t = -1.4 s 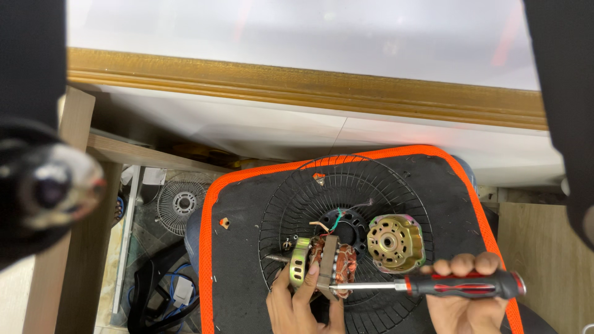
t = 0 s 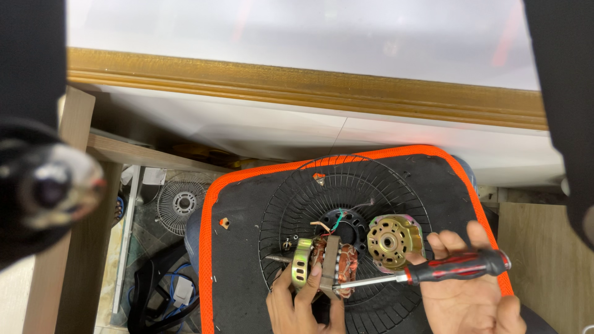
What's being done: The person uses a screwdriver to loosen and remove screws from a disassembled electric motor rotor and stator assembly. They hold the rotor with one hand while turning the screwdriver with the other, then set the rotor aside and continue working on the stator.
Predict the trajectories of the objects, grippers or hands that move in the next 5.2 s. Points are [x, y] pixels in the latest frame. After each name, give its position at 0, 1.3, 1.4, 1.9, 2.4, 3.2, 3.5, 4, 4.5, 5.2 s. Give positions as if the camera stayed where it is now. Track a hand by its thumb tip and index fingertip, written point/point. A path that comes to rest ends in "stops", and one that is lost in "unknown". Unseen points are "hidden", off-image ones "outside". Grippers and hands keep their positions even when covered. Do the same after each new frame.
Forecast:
red and black screwdriver: [427, 272] [435, 293] [430, 281] [432, 286] [434, 293] [429, 269] [434, 283] [432, 280] stops
right hand: [506, 301]/[474, 246] [504, 313]/[481, 285] [502, 308]/[470, 263] [514, 310]/[472, 259] [488, 312]/[472, 267] [524, 297]/[481, 237] [492, 300]/[490, 261] [491, 286]/[501, 253] [475, 281]/[487, 255] [516, 301]/[493, 240]

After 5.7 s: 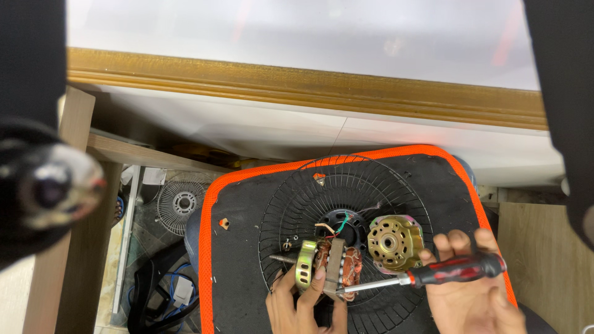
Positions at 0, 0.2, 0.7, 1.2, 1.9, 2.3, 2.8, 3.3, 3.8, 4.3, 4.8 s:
red and black screwdriver: [427, 275] [433, 280] [432, 277] [434, 279] [437, 285] [431, 274] [426, 268] [428, 275] [430, 281] [433, 290] [438, 292]
right hand: [501, 296]/[481, 248] [507, 300]/[498, 254] [498, 293]/[489, 241] [510, 305]/[483, 244] [508, 303]/[477, 259] [517, 305]/[479, 240] [510, 300]/[478, 242] [528, 307]/[473, 243] [501, 306]/[474, 246] [520, 313]/[478, 266] [498, 307]/[473, 270]

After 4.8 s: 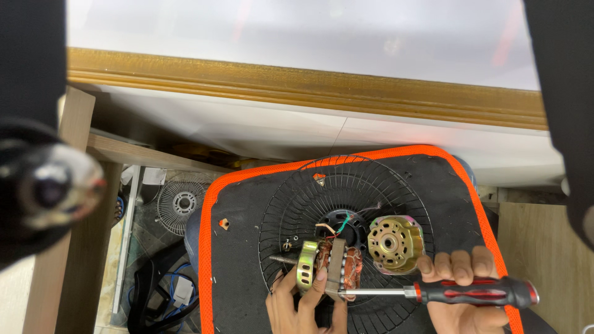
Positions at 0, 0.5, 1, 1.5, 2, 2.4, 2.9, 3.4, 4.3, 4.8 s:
red and black screwdriver: [438, 292] [434, 280] [437, 284] [438, 291] [432, 284] [439, 295] [440, 299] [431, 274] [438, 293] [439, 293]
right hand: [498, 308]/[472, 270] [499, 306]/[474, 254] [518, 299]/[486, 258] [504, 297]/[478, 263] [537, 316]/[477, 244] [506, 308]/[485, 285] [509, 324]/[485, 288] [514, 299]/[473, 243] [511, 311]/[478, 285] [504, 313]/[477, 281]

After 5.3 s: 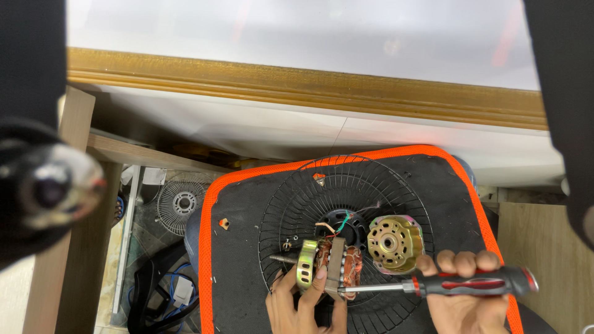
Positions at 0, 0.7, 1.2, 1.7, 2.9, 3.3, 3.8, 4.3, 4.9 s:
right hand: [505, 299]/[479, 261] [504, 311]/[481, 269] [494, 300]/[482, 266] [508, 295]/[480, 254] [509, 308]/[485, 272] [510, 301]/[482, 242] [517, 307]/[479, 246] [518, 306]/[476, 245] [522, 312]/[475, 244]

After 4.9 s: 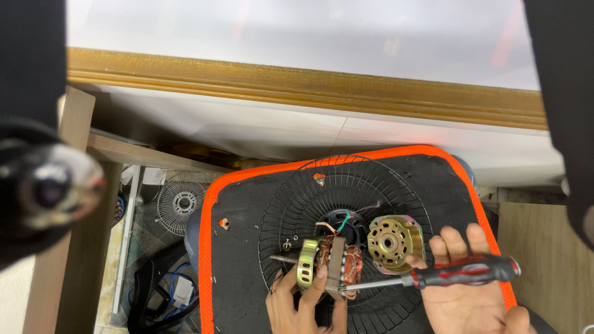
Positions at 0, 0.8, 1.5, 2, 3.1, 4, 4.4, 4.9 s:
red and black screwdriver: [432, 276] [438, 283] [437, 289] [440, 294] [438, 284] [434, 291] [440, 288] [438, 282]
right hand: [522, 311]/[475, 244] [499, 299]/[482, 260] [484, 307]/[470, 276] [524, 316]/[488, 276] [489, 297]/[477, 259] [511, 310]/[478, 259] [496, 303]/[478, 269] [494, 294]/[482, 259]

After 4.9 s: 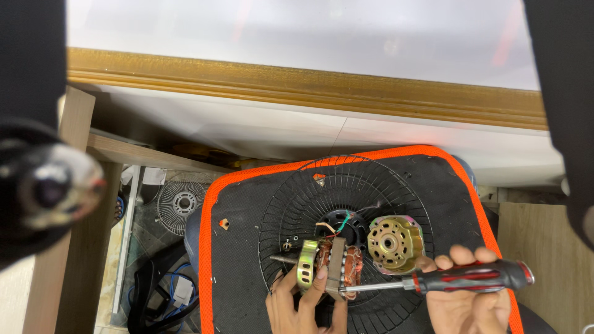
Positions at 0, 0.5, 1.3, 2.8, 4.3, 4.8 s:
red and black screwdriver: [437, 281] [435, 279] [437, 289] [431, 272] [450, 289] [453, 301]
right hand: [493, 293]/[481, 258] [505, 296]/[489, 248] [499, 301]/[481, 279] [490, 297]/[480, 230] [498, 310]/[499, 280] [497, 322]/[500, 295]

